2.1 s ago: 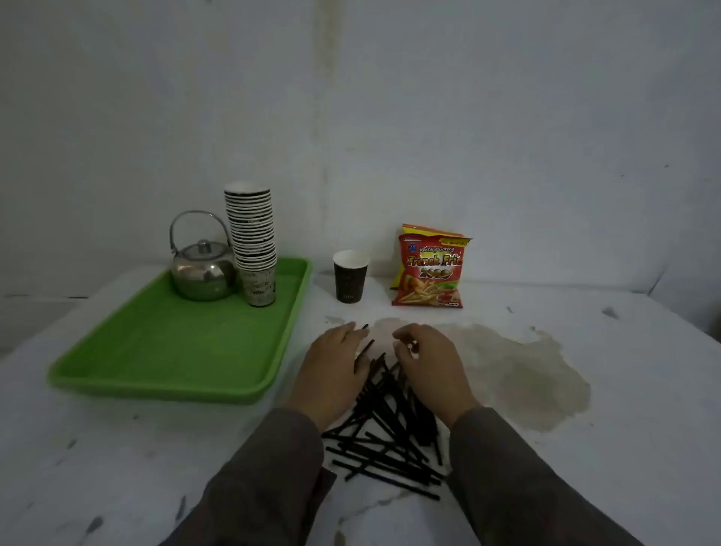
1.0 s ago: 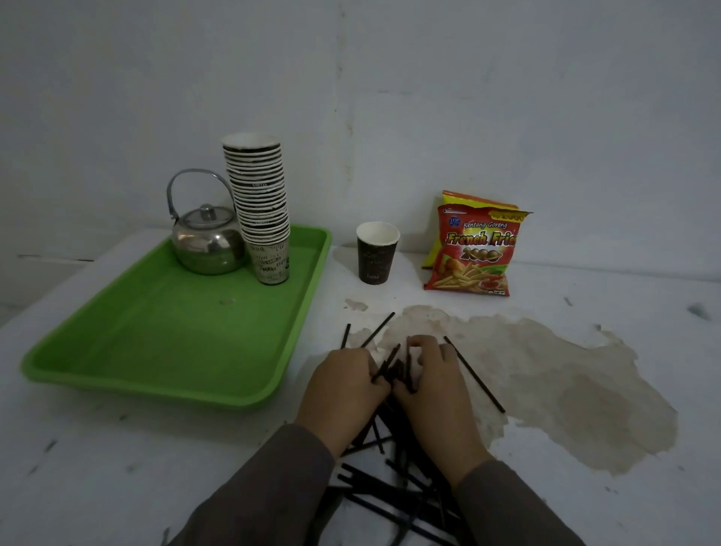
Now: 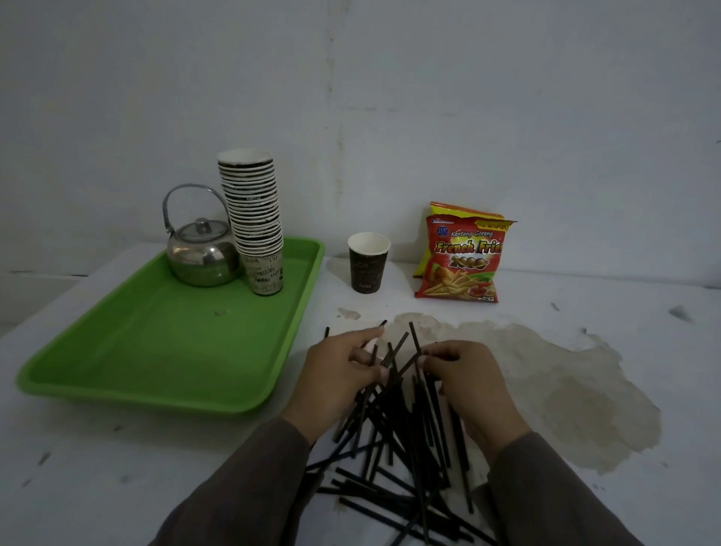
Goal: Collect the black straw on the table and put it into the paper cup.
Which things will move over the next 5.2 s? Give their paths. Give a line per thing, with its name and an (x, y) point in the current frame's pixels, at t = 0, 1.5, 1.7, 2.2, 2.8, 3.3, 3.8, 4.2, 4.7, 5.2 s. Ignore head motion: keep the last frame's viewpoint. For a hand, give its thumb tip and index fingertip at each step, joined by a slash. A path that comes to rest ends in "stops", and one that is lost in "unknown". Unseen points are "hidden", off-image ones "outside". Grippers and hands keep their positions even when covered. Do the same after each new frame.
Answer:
small bunch of black straws: (376, 369) (367, 228) (368, 234) (364, 240) stops
small bunch of black straws: (422, 360) (378, 222) (380, 230) (383, 240) stops
small bunch of black straws: hidden hidden hidden hidden hidden (383, 417) (387, 398) (383, 381) (374, 362) (374, 339)
small bunch of black straws: hidden hidden hidden hidden hidden (418, 420) (432, 406) (436, 381) (447, 365) (439, 357)
left hand: (387, 372)/(386, 327) (373, 225)/(368, 211) (373, 238)/(372, 223) (368, 224)/(370, 189) (388, 401)/(380, 395) (394, 414)/(390, 401) (386, 400)/(390, 391) (388, 386)/(390, 367) (378, 372)/(381, 353) (379, 352)/(384, 336)
right hand: (422, 356)/(414, 353) (379, 222)/(380, 219) (383, 232)/(381, 229) (389, 209)/(393, 189) (406, 400)/(405, 393) (411, 417)/(411, 395) (434, 401)/(424, 395) (432, 385)/(425, 387) (431, 376)/(432, 373) (422, 375)/(415, 367)

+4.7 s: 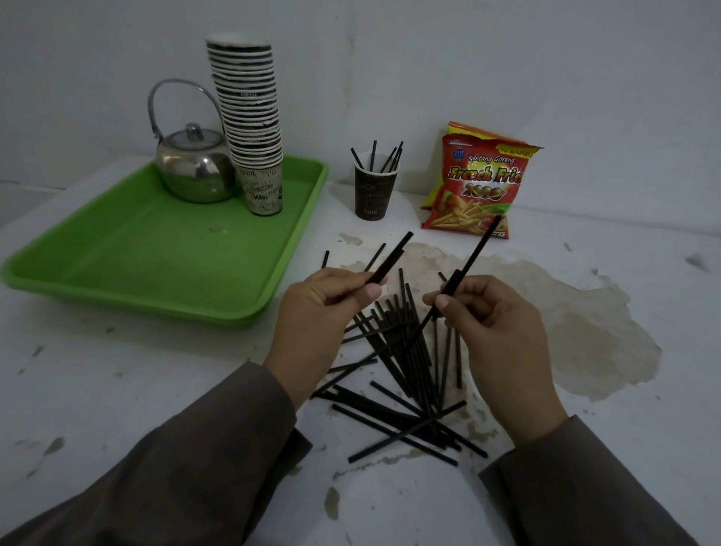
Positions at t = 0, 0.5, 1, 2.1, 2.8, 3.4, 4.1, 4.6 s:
small bunch of black straws: (375, 278) (377, 253) (375, 98) (374, 157) hidden hidden hidden hidden
small bunch of black straws: (453, 284) (445, 275) (429, 109) (389, 159) hidden hidden hidden hidden
small bunch of black straws: hidden hidden hidden hidden hidden hidden (409, 345) (398, 358)
left hand: (378, 288)/(383, 269) (382, 267)/(388, 251) (379, 104)/(377, 102) (363, 156)/(366, 133) (377, 332)/(399, 320) (392, 356)/(399, 334) (403, 361)/(417, 341) (379, 361)/(398, 361)
right hand: (434, 295)/(436, 290) (425, 293)/(419, 283) (418, 121)/(412, 117) (389, 147)/(400, 125) (421, 321)/(418, 310) (410, 343)/(412, 327) (446, 342)/(435, 332) (451, 334)/(444, 332)

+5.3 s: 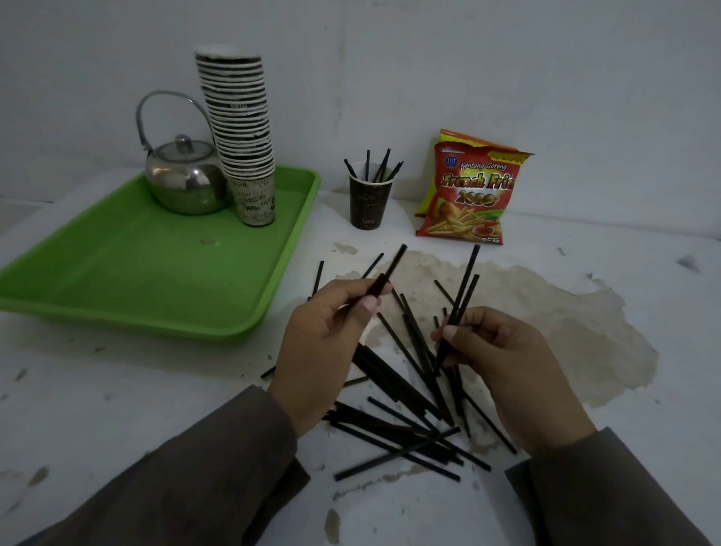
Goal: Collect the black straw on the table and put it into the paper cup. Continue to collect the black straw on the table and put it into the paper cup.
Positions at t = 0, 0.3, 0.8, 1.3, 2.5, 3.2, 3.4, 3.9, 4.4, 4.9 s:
small bunch of black straws: (377, 286) (360, 265) (360, 146) (366, 127) hidden hidden hidden hidden hidden hidden
small bunch of black straws: (456, 313) (445, 313) (424, 148) (391, 137) hidden hidden hidden hidden hidden hidden
small bunch of black straws: hidden hidden hidden hidden hidden (374, 425) (375, 421) (381, 409) (386, 380) (386, 353)
small bunch of black straws: hidden hidden hidden hidden hidden (427, 437) (430, 432) (459, 399) (471, 382) (480, 332)
left hand: (374, 295)/(394, 281) (361, 274)/(378, 263) (361, 139)/(370, 120) (371, 114)/(367, 114) (375, 352)/(380, 342) (395, 441)/(393, 416) (387, 431)/(389, 421) (382, 413)/(384, 412) (386, 395)/(383, 387) (359, 351)/(379, 338)
right hand: (443, 330)/(437, 330) (434, 323)/(427, 329) (416, 161)/(417, 158) (381, 137)/(384, 138) (413, 336)/(408, 327) (407, 447)/(404, 440) (412, 435)/(409, 437) (444, 409)/(440, 408) (458, 385)/(441, 380) (469, 348)/(466, 352)

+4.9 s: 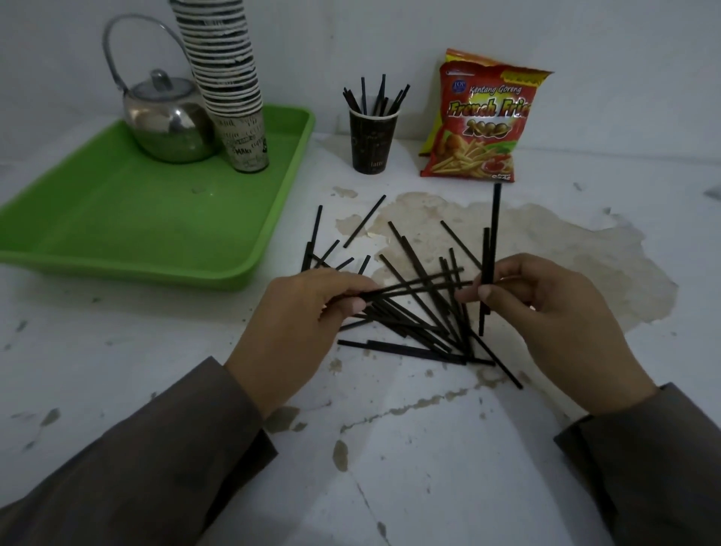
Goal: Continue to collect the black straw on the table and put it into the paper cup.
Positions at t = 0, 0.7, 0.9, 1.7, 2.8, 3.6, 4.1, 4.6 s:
small bunch of black straws: (389, 292) (356, 70) (354, 21) (378, 75) hidden hidden hidden hidden
small bunch of black straws: (489, 265) (441, 48) (431, 6) (401, 59) hidden hidden hidden hidden
left hand: (361, 290)/(382, 276) (350, 93)/(368, 88) (347, 36)/(362, 27) (378, 85)/(382, 84) (359, 87)/(371, 56) (351, 213)/(366, 199) (377, 295)/(372, 258) (366, 293)/(374, 272)
right hand: (477, 282)/(474, 287) (418, 75)/(415, 81) (411, 30)/(407, 34) (393, 71)/(393, 78) (407, 38)/(391, 21) (432, 217)/(418, 213) (395, 331)/(389, 315) (401, 330)/(400, 328)

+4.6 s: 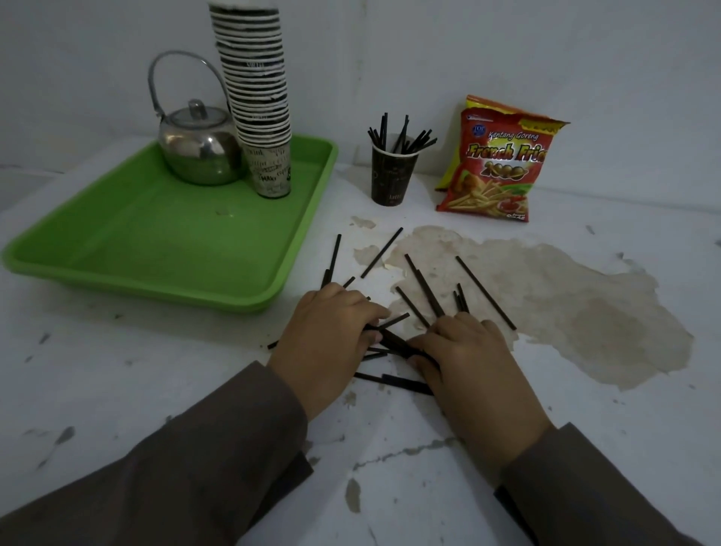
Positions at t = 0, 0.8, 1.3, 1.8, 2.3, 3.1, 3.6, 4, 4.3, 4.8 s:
small bunch of black straws: (377, 326) (383, 327) (390, 300) (390, 297) (383, 291) (380, 182) (393, 48) (388, 106) (395, 122) hidden
small bunch of black straws: hidden (435, 349) (445, 339) (432, 345) (442, 320) (462, 190) (445, 77) (412, 122) (410, 124) hidden
left hand: (383, 325)/(392, 305) (380, 318)/(390, 322) (395, 304)/(405, 275) (397, 303)/(407, 279) (392, 295)/(402, 278) (389, 184)/(398, 162) (396, 39)/(395, 28) (392, 98)/(391, 94) (399, 123)/(401, 116) (398, 114)/(386, 76)
right hand: (416, 364)/(414, 363) (459, 373)/(435, 361) (452, 354)/(449, 355) (426, 371)/(433, 364) (438, 336)/(438, 342) (451, 197)/(448, 199) (436, 74)/(437, 71) (405, 124)/(411, 124) (406, 127)/(408, 102) (431, 89)/(425, 54)

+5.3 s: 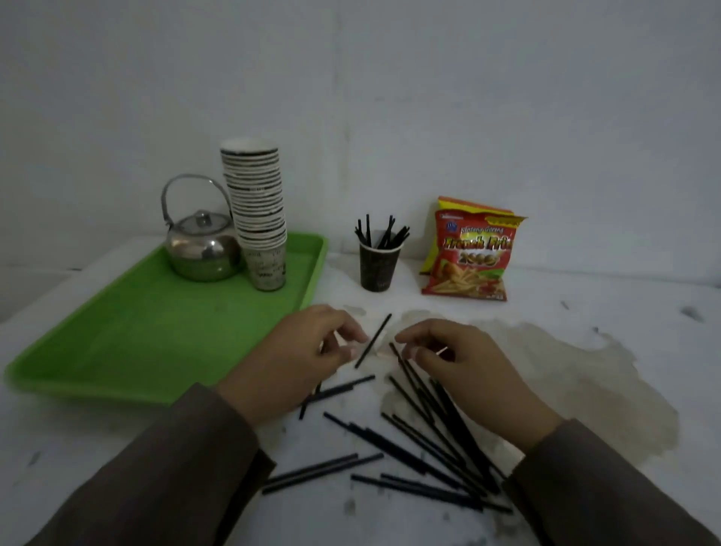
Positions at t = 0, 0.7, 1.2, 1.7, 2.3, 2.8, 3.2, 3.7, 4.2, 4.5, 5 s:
small bunch of black straws: hidden (325, 354) (354, 376) (365, 394) (362, 386) (354, 376) (368, 384) (368, 393) (361, 367) (372, 254) (373, 162)
small bunch of black straws: (428, 492) (428, 492) (428, 492) (428, 492) (428, 492) (408, 493) (396, 479) (396, 478) (424, 396) (436, 271) (419, 164)
left hand: (360, 345)/(370, 340) (353, 379)/(332, 369) (342, 388)/(349, 395) (365, 402)/(368, 384) (369, 396)/(370, 375) (369, 360)/(363, 300) (381, 377)/(370, 300) (381, 376)/(387, 333) (372, 345)/(373, 300) (386, 238)/(389, 193) (376, 144)/(376, 108)
right hand: (409, 346)/(391, 341) (369, 446)/(358, 444) (372, 450)/(362, 442) (387, 452)/(384, 454) (401, 456)/(398, 460) (419, 475)/(386, 453) (412, 489)/(410, 490) (418, 515)/(418, 501) (419, 393)/(401, 373) (438, 255)/(423, 252) (419, 159)/(417, 156)

